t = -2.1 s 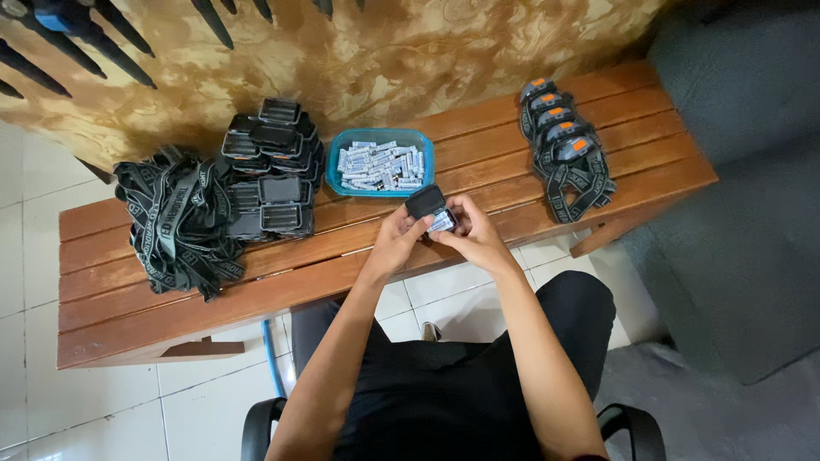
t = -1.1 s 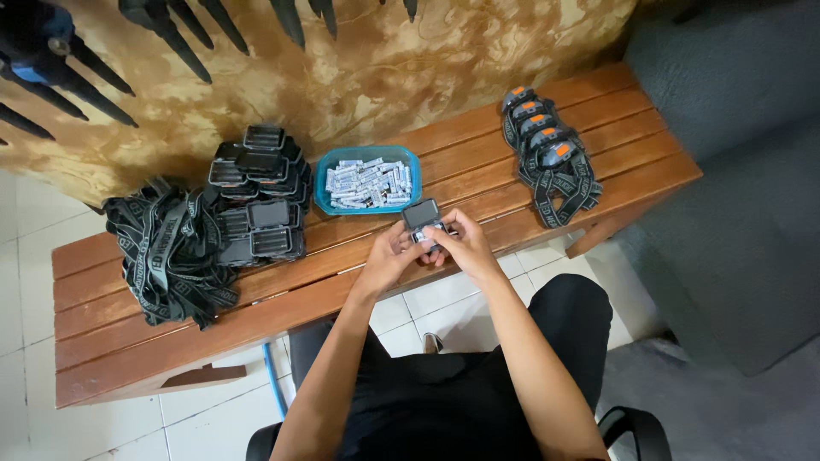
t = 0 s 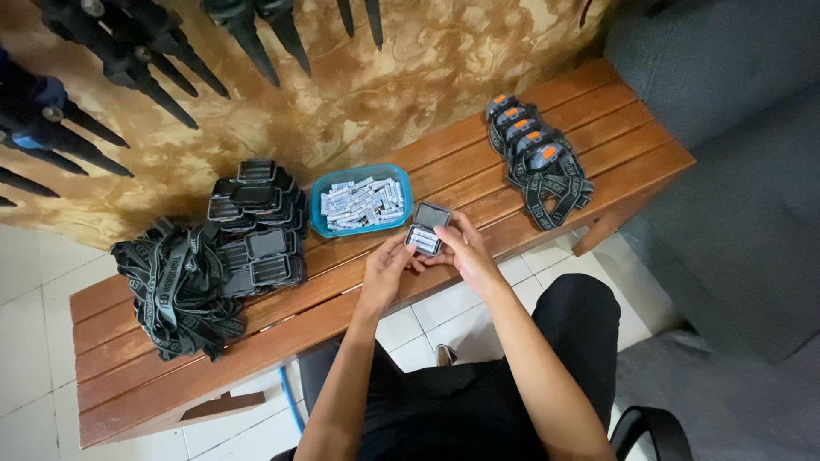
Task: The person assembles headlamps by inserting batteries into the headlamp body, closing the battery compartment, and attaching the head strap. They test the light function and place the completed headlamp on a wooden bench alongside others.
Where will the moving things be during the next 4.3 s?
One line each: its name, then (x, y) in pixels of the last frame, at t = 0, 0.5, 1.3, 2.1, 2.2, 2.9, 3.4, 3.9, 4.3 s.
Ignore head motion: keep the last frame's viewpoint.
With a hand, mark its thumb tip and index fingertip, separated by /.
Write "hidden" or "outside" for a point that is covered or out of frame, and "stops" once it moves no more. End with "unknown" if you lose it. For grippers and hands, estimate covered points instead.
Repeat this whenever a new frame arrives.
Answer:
grey headlamp body with orange button: (428, 230) (418, 233) (416, 238) (415, 241) (414, 242) (414, 239) (413, 241) (420, 238) (420, 244)
left hand: (412, 245)/(415, 230) (398, 234)/(406, 235) (409, 244)/(406, 224) (408, 245)/(405, 230) (412, 244)/(403, 232) (414, 248)/(402, 224) (413, 246)/(399, 241) (406, 243)/(407, 227) (408, 244)/(407, 240)
right hand: (436, 229)/(438, 214) (420, 250)/(427, 220) (423, 251)/(431, 236) (442, 237)/(432, 237) (441, 239)/(432, 239) (442, 235)/(433, 235) (425, 252)/(426, 238) (424, 249)/(425, 230) (424, 252)/(423, 239)

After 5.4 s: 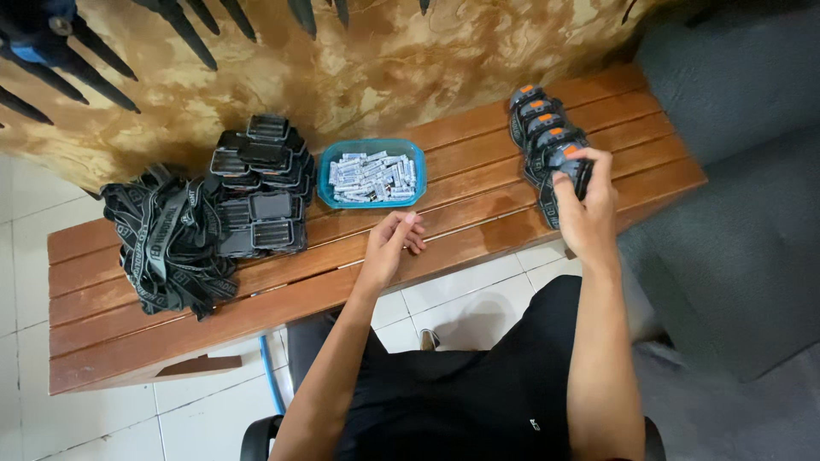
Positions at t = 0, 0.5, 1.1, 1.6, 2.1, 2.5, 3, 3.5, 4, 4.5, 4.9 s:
grey headlamp body with orange button: (575, 173) (579, 177) (661, 178) (642, 186) (530, 198) (471, 215) (445, 228) (446, 222) (433, 225) (427, 234) (422, 234)
left hand: (409, 216)/(420, 220) (407, 215)/(419, 219) (408, 218)/(419, 226) (409, 218)/(420, 225) (412, 219)/(419, 223) (431, 233)/(422, 204) (438, 239)/(437, 207) (432, 234)/(431, 207) (419, 221)/(424, 200) (415, 221)/(419, 211) (419, 227)/(424, 215)
right hand: (555, 176)/(569, 158) (560, 174)/(575, 158) (611, 176)/(707, 144) (593, 190)/(670, 160) (499, 215)/(534, 185) (450, 227)/(469, 205) (440, 240)/(448, 214) (441, 236)/(451, 212) (422, 242)/(443, 205) (418, 258)/(427, 221) (420, 260)/(423, 212)

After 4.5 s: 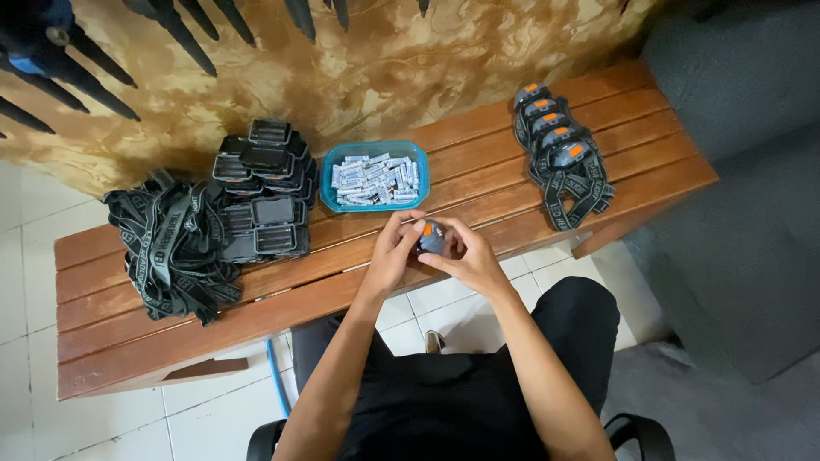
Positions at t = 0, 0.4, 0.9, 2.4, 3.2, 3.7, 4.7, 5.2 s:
grey headlamp body with orange button: (429, 237) (425, 236) (421, 235) (423, 234) (433, 235) (439, 229) (466, 218) (468, 218)
left hand: (418, 224)/(422, 214) (421, 229)/(427, 217) (421, 230)/(423, 220) (416, 231)/(413, 207) (421, 234)/(420, 215) (431, 238)/(415, 228) (112, 217)/(102, 226) (56, 177)/(55, 153)
right hand: (420, 262)/(429, 224) (423, 263)/(425, 215) (425, 263)/(427, 222) (423, 257)/(436, 221) (444, 241)/(445, 238) (442, 241)/(451, 215) (464, 231)/(479, 208) (467, 232)/(481, 208)

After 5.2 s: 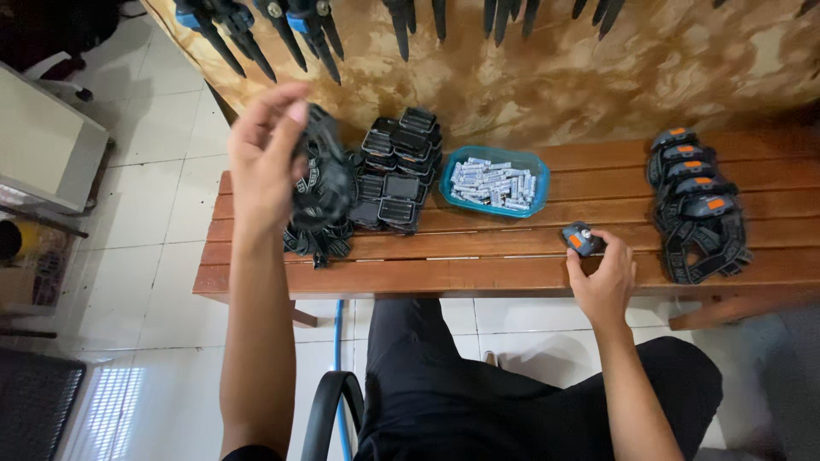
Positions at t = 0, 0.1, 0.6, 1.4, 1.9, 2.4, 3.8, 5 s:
black and grey lettered head strap: (323, 173) (356, 191) (518, 265) (628, 274) (605, 271) (631, 324) (579, 331) (597, 356)
left hand: (303, 107)/(306, 90) (341, 134)/(347, 107) (520, 241)/(539, 207) (483, 278)/(488, 262) (510, 281)/(496, 176) (596, 369)/(621, 271) (521, 289)/(514, 298) (531, 324)/(548, 309)
right hand: (573, 254)/(595, 234) (570, 256)/(596, 234) (533, 272)/(543, 236) (806, 281)/outside (691, 315)/(694, 276) (727, 273)/(723, 262) (669, 326)/(640, 318) (642, 375)/(668, 346)

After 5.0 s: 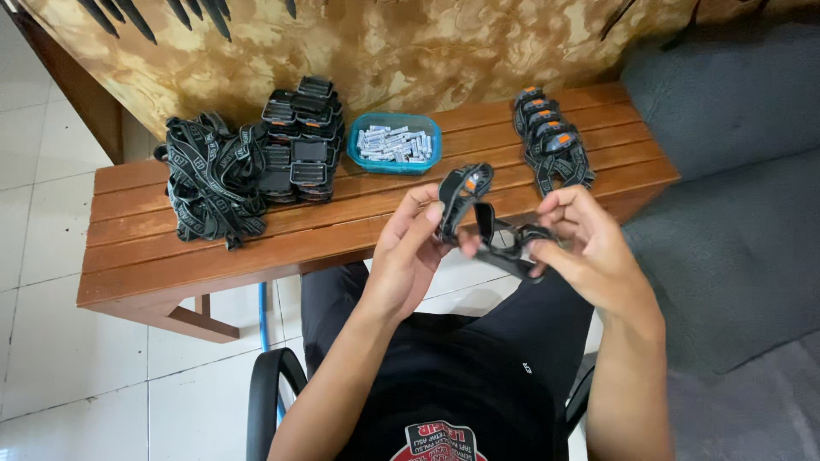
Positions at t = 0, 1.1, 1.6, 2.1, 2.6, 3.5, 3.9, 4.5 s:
black and grey lettered head strap: (493, 233) (499, 247) (495, 269) (478, 235) (502, 226) (468, 235) (424, 230) (488, 227)
left hand: (438, 210)/(450, 199) (432, 255)/(451, 231) (473, 256)/(455, 276) (378, 188)/(386, 210) (408, 223)/(408, 239) (405, 220)/(409, 214) (351, 197)/(340, 165) (476, 249)/(470, 199)
right hand: (528, 247)/(540, 218) (544, 268)/(571, 223) (498, 280)/(504, 245) (589, 217)/(553, 210) (622, 198)/(588, 187) (540, 223)/(544, 216) (493, 255)/(495, 241) (482, 207)/(473, 209)

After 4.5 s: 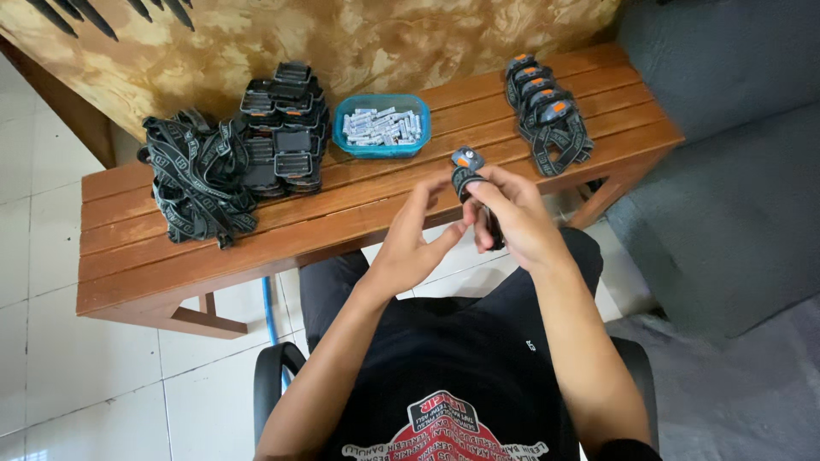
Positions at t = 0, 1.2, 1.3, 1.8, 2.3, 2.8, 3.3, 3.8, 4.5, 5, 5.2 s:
grey headlamp body with orange button: (468, 160) (472, 160) (470, 160) (457, 186) (467, 194) (465, 199) (467, 203) (456, 196) (445, 196) (433, 200) (435, 204)
black and grey lettered head strap: (477, 205) (515, 215) (511, 215) (504, 216) (482, 230) (485, 239) (479, 241) (475, 239) (464, 238) (466, 245) (468, 253)
left hand: (465, 228)/(456, 176) (483, 177)/(463, 151) (484, 172)/(463, 150) (462, 145)/(467, 179) (467, 177)/(477, 180) (481, 216)/(478, 191) (484, 234)/(474, 187) (460, 199)/(468, 177) (455, 195)/(459, 180) (447, 206)/(442, 165) (453, 219)/(448, 170)
right hand: (470, 184)/(460, 187) (513, 184)/(514, 175) (517, 186)/(517, 176) (494, 193)/(491, 175) (482, 208)/(490, 205) (485, 212)/(499, 224) (488, 209)/(493, 210) (490, 204)/(489, 211) (492, 211)/(484, 213) (475, 218)/(472, 240) (467, 217)/(469, 244)

